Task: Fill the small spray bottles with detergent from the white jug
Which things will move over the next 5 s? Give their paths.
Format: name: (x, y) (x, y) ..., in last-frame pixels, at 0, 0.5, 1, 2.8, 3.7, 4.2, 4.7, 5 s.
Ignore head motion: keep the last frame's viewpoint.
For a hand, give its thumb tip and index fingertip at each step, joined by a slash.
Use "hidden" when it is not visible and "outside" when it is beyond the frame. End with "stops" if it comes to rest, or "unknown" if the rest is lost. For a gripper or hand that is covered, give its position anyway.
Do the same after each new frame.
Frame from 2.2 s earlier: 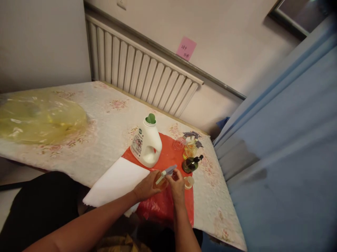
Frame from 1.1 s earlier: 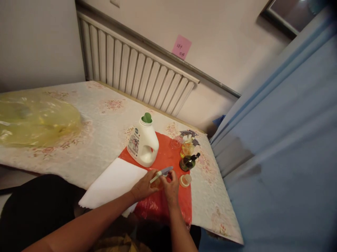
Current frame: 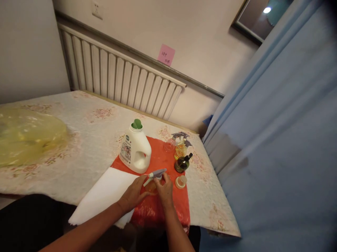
clear yellowish spray bottle: (151, 185) (151, 186) (151, 186) (168, 156) stops
grey and white trigger spray head: (156, 174) (155, 176) (156, 178) (172, 147) stops
left hand: (149, 191)/(148, 176) (148, 190)/(152, 177) (141, 187)/(144, 175) (138, 189)/(140, 178) stops
right hand: (156, 178)/(157, 176) (155, 179)/(156, 177) (157, 181)/(155, 178) (168, 151)/(173, 150) unknown

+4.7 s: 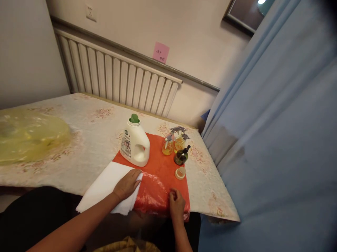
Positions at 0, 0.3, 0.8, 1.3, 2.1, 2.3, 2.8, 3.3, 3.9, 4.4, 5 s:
left hand: (140, 178)/(142, 171) (139, 179)/(142, 172) (140, 179)/(142, 172) (140, 178)/(142, 172) (144, 177)/(146, 160) (142, 178)/(145, 162) (138, 180)/(145, 166) (139, 181)/(144, 165) (139, 180)/(144, 164) (138, 180)/(144, 165) (141, 180)/(143, 172)
right hand: (173, 192)/(170, 190) (172, 192)/(170, 190) (172, 193)/(169, 190) (172, 193)/(169, 190) (165, 182)/(172, 168) (163, 184)/(168, 167) (161, 187)/(166, 169) (161, 187)/(166, 170) (161, 187)/(165, 170) (161, 187)/(166, 171) (164, 166)/(169, 162)

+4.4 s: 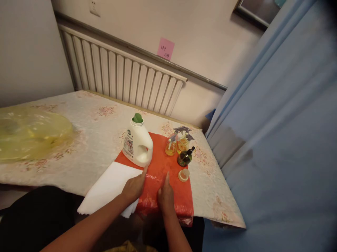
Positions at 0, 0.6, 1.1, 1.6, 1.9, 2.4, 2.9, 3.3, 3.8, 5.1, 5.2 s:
clear yellowish spray bottle: (170, 149) (170, 149) (171, 149) (170, 151) (164, 162) (151, 191) (148, 195) (145, 197) (151, 190) (151, 122) (151, 122)
grey and white trigger spray head: (172, 140) (172, 140) (174, 139) (174, 139) (173, 152) (157, 177) (158, 177) (157, 177) (115, 137) (107, 146) (106, 146)
left hand: (141, 181)/(146, 166) (143, 182)/(145, 173) (143, 182)/(146, 179) (141, 182)/(145, 177) (142, 178)/(145, 177) (154, 184)/(158, 170) (152, 182)/(157, 179) (151, 180)/(155, 178) (121, 145)/(127, 144) (113, 151)/(122, 147) (113, 151)/(122, 147)
right hand: (164, 189)/(168, 173) (166, 168)/(172, 163) (165, 148)/(178, 146) (166, 149)/(175, 148) (162, 162)/(172, 156) (146, 193)/(150, 176) (144, 200)/(148, 180) (143, 201)/(148, 179) (150, 197)/(156, 177) (154, 128)/(151, 114) (155, 128)/(151, 114)

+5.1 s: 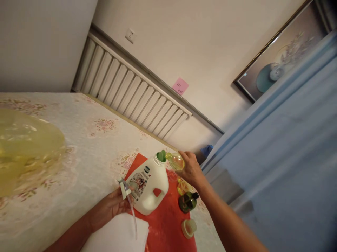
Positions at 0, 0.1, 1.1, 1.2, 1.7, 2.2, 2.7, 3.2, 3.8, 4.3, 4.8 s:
clear yellowish spray bottle: (177, 162) (177, 161) (178, 159) (177, 159) (178, 158) (178, 155) (176, 152) (174, 152) (173, 151) (175, 157) (179, 201)
grey and white trigger spray head: (124, 188) (124, 189) (125, 189) (125, 189) (125, 189) (125, 189) (125, 189) (125, 189) (125, 190) (119, 194) (132, 193)
left hand: (128, 194)/(134, 186) (128, 194)/(134, 186) (129, 193)/(134, 186) (129, 193)/(135, 186) (130, 193)/(136, 184) (130, 193)/(136, 185) (130, 194)/(135, 186) (130, 192)/(136, 185) (130, 194)/(135, 185) (124, 200)/(128, 193) (142, 202)/(141, 194)
right hand: (180, 169)/(178, 152) (180, 169)/(178, 152) (182, 165)/(179, 149) (182, 165)/(178, 148) (183, 163)/(178, 147) (184, 161)/(176, 145) (184, 157)/(174, 143) (181, 154)/(171, 144) (180, 153)/(171, 145) (182, 162)/(174, 148) (177, 210)/(180, 187)

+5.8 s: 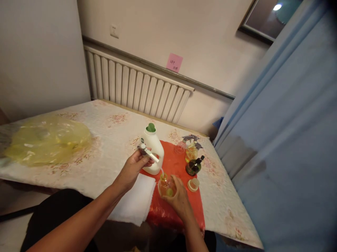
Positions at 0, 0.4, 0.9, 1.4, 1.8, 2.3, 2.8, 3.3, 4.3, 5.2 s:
clear yellowish spray bottle: (167, 188) (165, 188) (165, 190) (165, 192) (167, 191) (168, 192) (166, 197) (164, 200) (166, 199) (167, 197)
grey and white trigger spray head: (146, 150) (162, 171) (163, 171) (165, 171) (163, 170) (163, 169) (163, 170) (165, 168) (170, 166) (172, 170)
left hand: (151, 155)/(151, 150) (164, 175)/(166, 168) (165, 177)/(167, 171) (167, 178)/(169, 172) (169, 176)/(168, 168) (167, 178)/(167, 171) (165, 179)/(167, 173) (163, 178)/(169, 175) (168, 179)/(167, 173) (167, 177)/(168, 173)
right hand: (165, 194)/(170, 175) (163, 193)/(167, 173) (161, 198)/(166, 175) (159, 200)/(166, 176) (158, 199)/(165, 178) (159, 201)/(169, 177) (157, 205)/(165, 179) (157, 210)/(160, 182) (158, 206)/(162, 182) (158, 205)/(164, 180)

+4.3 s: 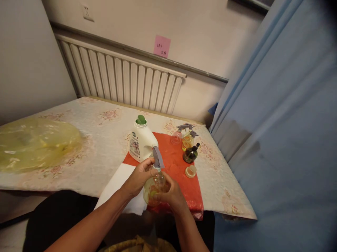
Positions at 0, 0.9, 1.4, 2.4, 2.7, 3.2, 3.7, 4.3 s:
clear yellowish spray bottle: (156, 190) (158, 188) (161, 190) (165, 135) (150, 128) (145, 128) stops
grey and white trigger spray head: (157, 157) (161, 161) (164, 165) (167, 125) (150, 120) (145, 121) stops
left hand: (160, 170)/(160, 164) (159, 169)/(161, 164) (162, 171)/(165, 163) (130, 173)/(130, 170) unknown
right hand: (152, 197)/(155, 173) (153, 196)/(159, 171) (154, 196)/(157, 174) (161, 140)/(165, 134) (146, 131)/(149, 127) (141, 132)/(147, 125) (156, 142)/(160, 136) (190, 158)/(194, 154)

